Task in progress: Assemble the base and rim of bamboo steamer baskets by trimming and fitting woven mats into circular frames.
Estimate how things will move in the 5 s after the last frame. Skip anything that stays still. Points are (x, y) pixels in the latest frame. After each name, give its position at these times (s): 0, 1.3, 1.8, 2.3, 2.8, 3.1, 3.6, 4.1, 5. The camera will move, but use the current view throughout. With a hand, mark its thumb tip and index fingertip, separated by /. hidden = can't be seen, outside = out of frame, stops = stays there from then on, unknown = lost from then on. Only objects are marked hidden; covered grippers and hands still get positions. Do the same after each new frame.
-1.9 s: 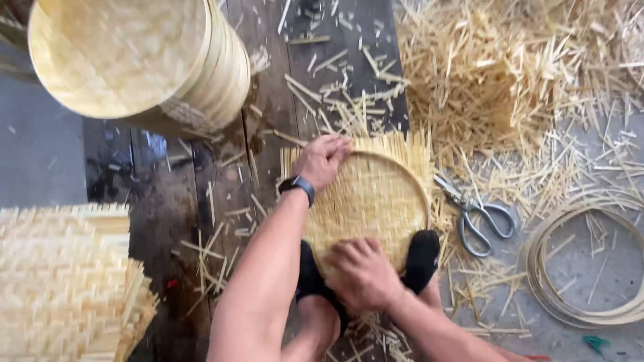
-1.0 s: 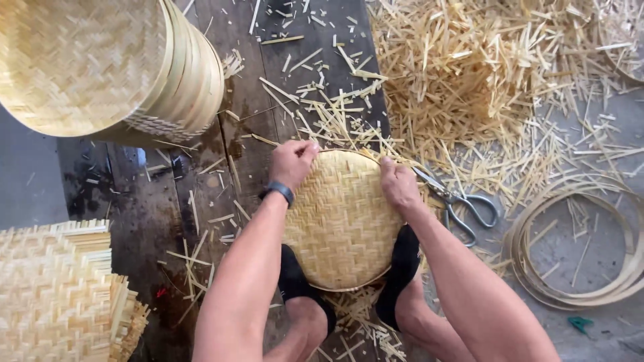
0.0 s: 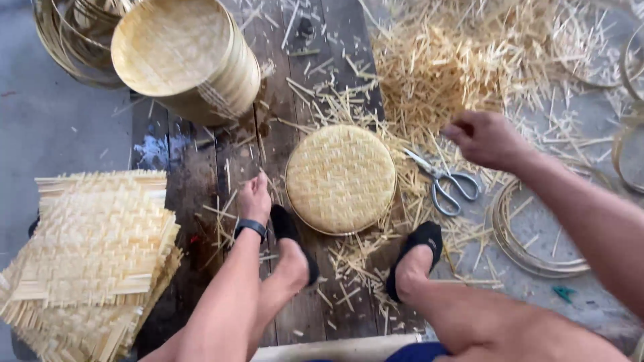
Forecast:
round woven bamboo tray with rim: (340, 179) (352, 233) (349, 223) (351, 223) (353, 227) (347, 231) (341, 228) (345, 224) (338, 226)
large metal scissors: (441, 178) (451, 201) (448, 222) (435, 210) (424, 204) (427, 206) (421, 204) (425, 204) (419, 203)
left hand: (261, 180)/(263, 185) (371, 198)/(322, 203) (384, 215)/(358, 186) (383, 233)/(368, 193) (379, 246)/(376, 201) (364, 254)/(376, 213) (369, 253)/(366, 210) (374, 247)/(361, 210) (345, 266)/(361, 228)
right hand: (445, 130)/(455, 136) (454, 228)/(474, 210) (442, 237)/(460, 232) (448, 219)/(455, 215) (428, 216)/(444, 206) (439, 219)/(446, 210) (430, 217)/(441, 209) (434, 213)/(443, 211) (433, 215)/(437, 209)

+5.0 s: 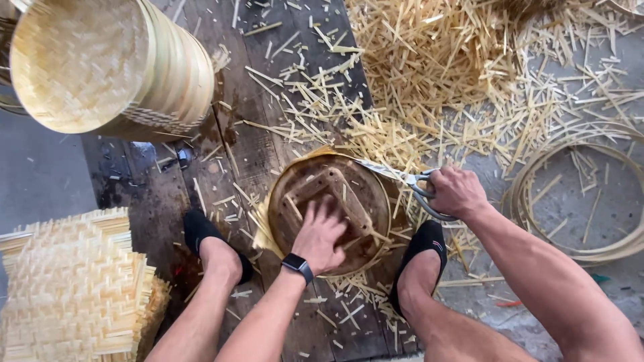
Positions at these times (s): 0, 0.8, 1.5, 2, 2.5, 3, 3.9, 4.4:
large metal scissors: (413, 181) (386, 172) (410, 177) (409, 177) (403, 177) (408, 176) (404, 178) (393, 171)
left hand: (336, 260)/(349, 217) (367, 227)/(336, 181) (346, 248)/(358, 198) (332, 251)/(365, 217) (364, 231)/(335, 196) (354, 247)/(346, 200) (338, 259)/(351, 213) (330, 259)/(351, 228)
right hand: (430, 192)/(436, 184) (402, 185)/(411, 162) (427, 186)/(433, 180) (427, 186)/(434, 177) (424, 186)/(428, 179) (426, 184)/(433, 177) (416, 184)/(431, 183) (413, 181)/(420, 175)

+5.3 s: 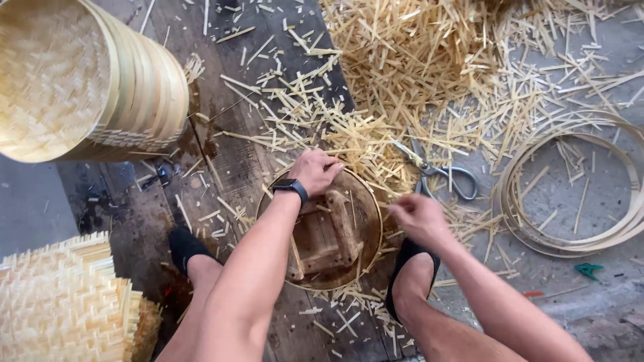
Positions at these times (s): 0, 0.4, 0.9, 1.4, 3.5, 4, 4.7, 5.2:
round woven bamboo tray with rim: (320, 227) (320, 223) (318, 225) (320, 222) (222, 162) (316, 205) (317, 189) outside
round wooden mold stool: (322, 228) (322, 228) (318, 225) (319, 222) hidden hidden hidden (332, 204)
left hand: (341, 167)/(339, 165) (353, 169)/(340, 166) (266, 194)/(265, 194) (264, 233)/(260, 233) (95, 215)/(149, 199) (241, 188)/(233, 180) (363, 253)/(362, 230) (90, 153)/(109, 146)
right hand: (392, 208)/(397, 204) (374, 210)/(379, 213) (370, 235)/(378, 228) (373, 231)/(382, 221) unknown

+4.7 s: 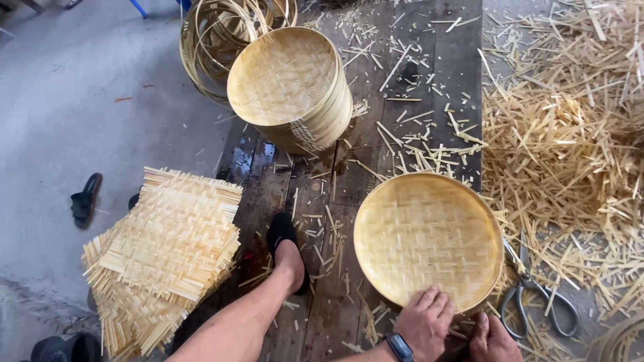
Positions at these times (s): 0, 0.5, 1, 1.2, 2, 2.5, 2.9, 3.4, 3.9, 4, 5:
round woven bamboo tray with rim: (429, 242) (317, 66) (279, 73) (282, 74) (288, 76) (280, 69) stops
round wooden mold stool: hidden (429, 265) (429, 265) (429, 265) (429, 265) (429, 265) (424, 261) (402, 256) (388, 271) stops
square woven bamboo mat: (176, 233) (176, 233) (176, 233) (176, 233) (176, 233) (176, 233) (170, 233) (176, 228) (160, 223) (156, 222) (164, 224)
left hand: (441, 322)/(449, 300) (320, 137)/(331, 138) (291, 123)/(300, 116) (292, 125)/(302, 116) (295, 131)/(308, 116) (294, 127)/(287, 98) (219, 284)/(184, 252) (229, 250)/(186, 228) (185, 230)/(186, 241) (155, 226)/(156, 235) (203, 264)/(182, 247)
right hand: (480, 315)/(478, 315) (478, 321)/(480, 324) (475, 326)/(475, 329) (473, 327)/(473, 327) (475, 328)/(478, 327) (476, 325)/(481, 324) (466, 303)/(463, 317) (445, 312)/(442, 321) (454, 303)/(447, 312) (454, 299)/(446, 307) (459, 299)/(451, 305)

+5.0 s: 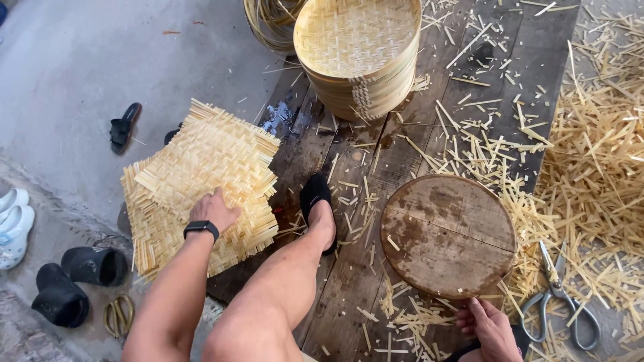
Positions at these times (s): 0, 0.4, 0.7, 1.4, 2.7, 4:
square woven bamboo mat: (206, 163) (173, 95) (451, 131) (446, 243) (445, 237) (444, 232)
left hand: (237, 208)/(220, 188) (180, 171)/(179, 168) (353, 223)/(350, 206) (389, 225)/(373, 218) (378, 230)/(374, 226) (416, 223)/(393, 196)
right hand: (473, 299)/(463, 304) (472, 295)/(462, 303) (520, 294)/(502, 287) (487, 271)/(507, 282) (446, 273)/(458, 245) outside

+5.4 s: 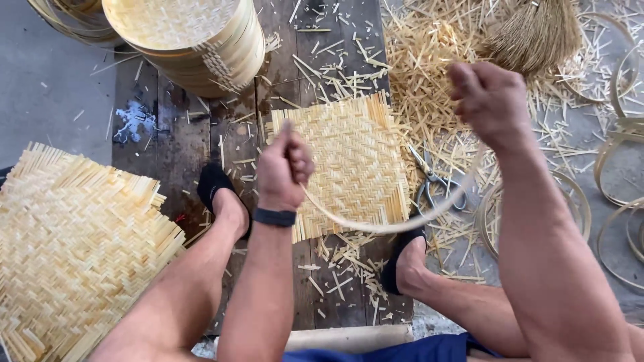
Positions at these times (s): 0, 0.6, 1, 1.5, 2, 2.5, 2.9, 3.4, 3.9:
thin bamboo hoop: (387, 151) (346, 112) (337, 153) (327, 149) (324, 170) (322, 167) (325, 168) (326, 174) (335, 163)
left hand: (279, 122)/(290, 144) (237, 129)/(262, 137) (234, 132)/(254, 147) (244, 156)/(260, 163) (269, 182)/(261, 174) (267, 186)/(264, 184) (274, 188)/(267, 189) (273, 189)/(267, 190) (325, 115)/(321, 107)
right hand: (461, 63)/(449, 83) (441, 128)/(442, 105) (415, 147)/(409, 124) (398, 153)/(397, 134) (377, 162)/(382, 155) (376, 157)/(378, 152) (379, 159)/(382, 155) (380, 168)/(384, 165) (312, 224)/(310, 187)

